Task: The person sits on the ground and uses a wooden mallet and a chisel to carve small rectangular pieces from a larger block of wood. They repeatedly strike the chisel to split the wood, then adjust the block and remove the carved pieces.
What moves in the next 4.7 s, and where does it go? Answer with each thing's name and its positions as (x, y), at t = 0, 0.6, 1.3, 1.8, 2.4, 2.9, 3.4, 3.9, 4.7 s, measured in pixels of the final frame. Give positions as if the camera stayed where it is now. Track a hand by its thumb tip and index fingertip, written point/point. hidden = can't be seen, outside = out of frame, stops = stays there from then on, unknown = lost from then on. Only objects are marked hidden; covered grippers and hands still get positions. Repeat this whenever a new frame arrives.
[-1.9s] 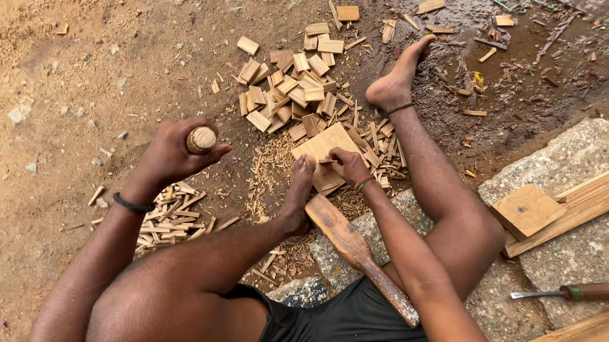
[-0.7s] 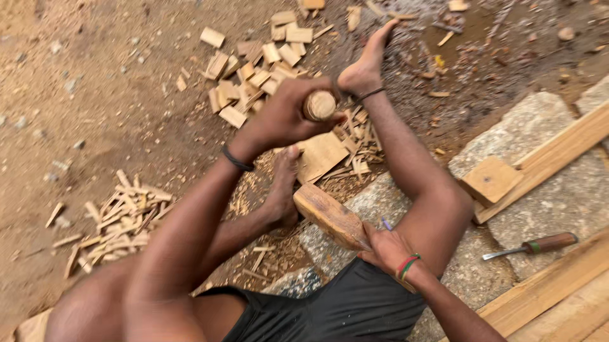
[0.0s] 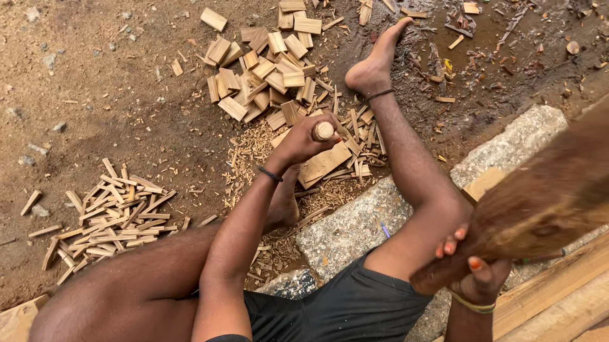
wooden mallet: (533, 214) (527, 211) (527, 172) (376, 132) (367, 167) (412, 158) (434, 149) (459, 126) (364, 159)
wide chisel with round wooden handle: (323, 131) (324, 137) (313, 131) (312, 139) (296, 151) (301, 129) (319, 142) (306, 136) (300, 137)
left hand: (341, 142)/(337, 134) (342, 146)/(339, 135) (333, 146)/(324, 138) (332, 152)/(331, 135) (316, 156)/(313, 145) (323, 137)/(312, 134) (331, 148)/(322, 141) (325, 141)/(313, 139) (316, 146)/(313, 136)
right hand: (469, 255)/(479, 220) (450, 227)/(471, 213) (466, 172)/(517, 164) (391, 178)/(422, 142) (379, 202)/(403, 169) (399, 201)/(421, 178) (405, 193)/(438, 174) (409, 183)/(455, 151) (381, 202)/(404, 165)

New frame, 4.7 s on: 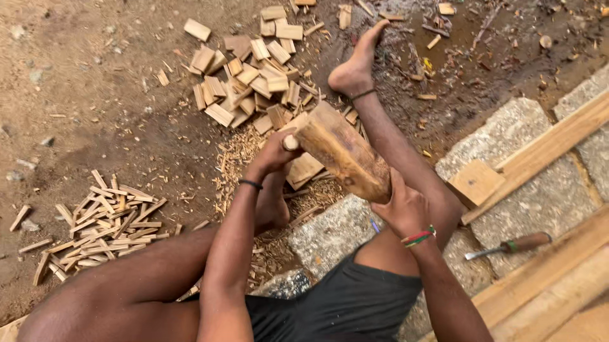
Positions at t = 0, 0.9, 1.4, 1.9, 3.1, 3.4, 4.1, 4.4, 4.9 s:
wooden mallet: (354, 163) (332, 231) (332, 231) (332, 231) (332, 231) (332, 231) (345, 231) (347, 217) (502, 192)
wide chisel with round wooden handle: (290, 143) (253, 129) (221, 123) (216, 130) (240, 132) (249, 128) (293, 133) (299, 135) (293, 131)
small thin wood piece: hidden (297, 143) (297, 143) (291, 148) (278, 145) (285, 143) hidden hidden hidden
left hand: (307, 152)/(303, 143) (279, 125)/(267, 126) (245, 111)/(235, 115) (240, 117)/(230, 122) (257, 122)/(245, 120) (268, 119)/(257, 116) (312, 137)/(300, 136) (315, 137)/(304, 136) (311, 141)/(298, 137)
right hand: (372, 205)/(394, 168) (358, 159)/(355, 156) (334, 156)/(337, 147) (293, 151)/(293, 133) (284, 149)/(281, 142) (318, 170)/(328, 153) (349, 252)/(359, 221) (356, 246)/(364, 217) (432, 232)/(447, 202)

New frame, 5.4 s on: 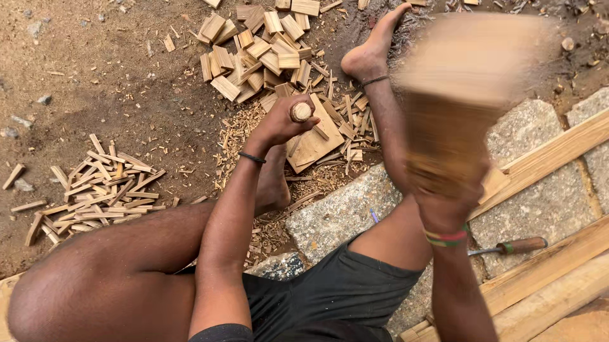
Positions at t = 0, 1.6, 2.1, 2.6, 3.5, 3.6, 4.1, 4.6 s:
wooden mallet: (452, 133) (453, 200) (396, 222) (337, 225) (323, 188) stops
wide chisel with round wooden handle: (301, 112) (286, 123) (262, 27) (260, 4) (204, 152) (198, 153) (199, 166) (133, 112)
thin wooden stick: (321, 132) (321, 132) (321, 132) (321, 132) (321, 132) (321, 132) (298, 71) (285, 82)
left hand: (317, 125)/(307, 118) (301, 133)/(294, 127) (292, 38)/(279, 34) (275, 1)/outside (219, 166)/(220, 152) (209, 166)/(211, 151) (204, 179)/(210, 160) (153, 115)/(136, 105)
right hand: (404, 170)/(440, 152) (415, 236)/(451, 213) (392, 256)/(419, 225) (341, 220)/(348, 197) (306, 128)/(309, 113) (311, 120)/(316, 108) (304, 96)/(309, 85) (292, 103)/(300, 96)

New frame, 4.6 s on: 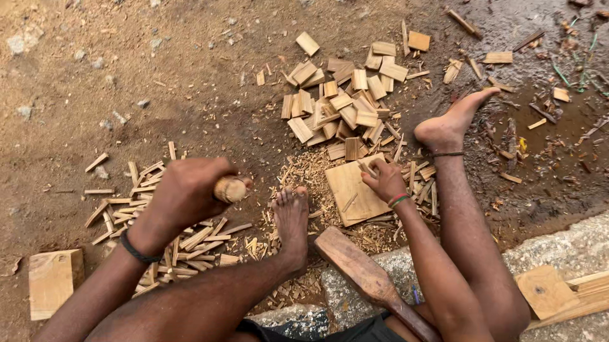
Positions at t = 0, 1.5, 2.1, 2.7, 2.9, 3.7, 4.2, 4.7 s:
wooden mallet: (375, 283) (375, 283) (375, 283) (375, 283) (375, 283) (375, 283) (375, 283) (389, 279)
wide chisel with round wooden handle: (228, 189) (248, 204) (253, 198) (252, 187) (252, 185) (253, 182) (250, 179) (322, 143)
small rectangular wood block: hidden (365, 121) (371, 148) (356, 183) (348, 195) (352, 195) (360, 199) (388, 224)
left hand: (244, 195)/(232, 183) (269, 209)/(253, 203) (274, 202)/(262, 193) (275, 194)/(262, 185) (274, 195)/(262, 187) (274, 189)/(261, 178) (261, 181)/(252, 171) (334, 152)/(331, 129)
right hand: (362, 175)/(370, 170) (369, 125)/(377, 109) (379, 149)/(375, 138) (351, 185)/(350, 180) (351, 196)/(348, 189) (353, 194)/(348, 185) (358, 196)/(358, 185) (384, 310)/(393, 255)

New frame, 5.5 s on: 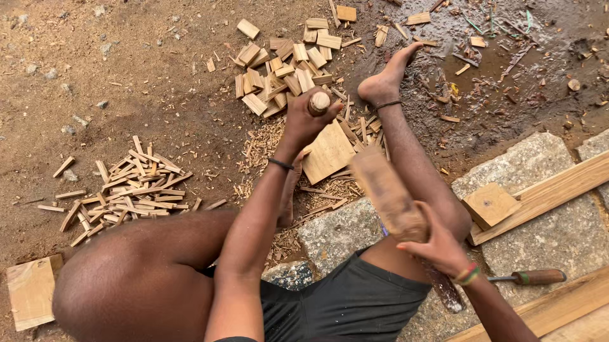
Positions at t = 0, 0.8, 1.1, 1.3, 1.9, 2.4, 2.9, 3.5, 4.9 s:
wooden mallet: (400, 211) (524, 200) (528, 199) (528, 197) (529, 189) (357, 146) (385, 131) (473, 136) (390, 137)
wide chisel with round wooden handle: (319, 103) (319, 135) (325, 142) (325, 140) (307, 132) (305, 138) (303, 143) (322, 144) (312, 152)
left hand: (341, 107)/(333, 103) (337, 142)/(326, 140) (343, 149)/(333, 144) (342, 145)/(333, 141) (328, 142)/(319, 139) (327, 149)/(324, 142) (323, 149)/(314, 145) (337, 151)/(329, 147) (328, 157)/(321, 153)
right hand: (398, 247)/(419, 199) (453, 209)/(510, 204) (458, 199)/(529, 204) (454, 200)/(524, 200) (447, 189)/(528, 197) (372, 163)/(392, 127) (382, 164)/(425, 130) (405, 176)/(474, 170) (385, 176)/(434, 140)

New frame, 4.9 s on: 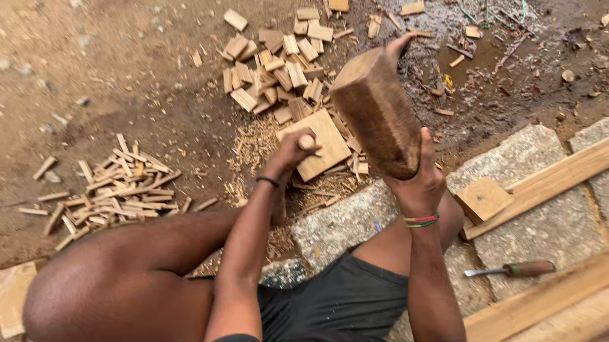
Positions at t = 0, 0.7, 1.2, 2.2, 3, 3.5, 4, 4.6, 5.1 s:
wooden mallet: (385, 128) (412, 129) (343, 139) (386, 123) (372, 182) (357, 198) (375, 194) (352, 198) (352, 198)
wide chisel with round wooden handle: (306, 143) (315, 134) (313, 132) (308, 127) (276, 114) (300, 44) (258, 88) (218, 131) (209, 136)
left hand: (322, 148)/(315, 143) (329, 143)/(320, 137) (310, 138)/(309, 125) (327, 137)/(315, 132) (299, 116)/(290, 116) (328, 53)/(310, 39) unknown
right hand: (380, 168)/(430, 133) (385, 171)/(444, 141) (359, 165)/(377, 124) (378, 161)/(425, 126) (380, 218)/(398, 174) (367, 232)/(370, 198) (376, 189)/(385, 173) (307, 140)/(303, 136) (304, 137)/(303, 137)

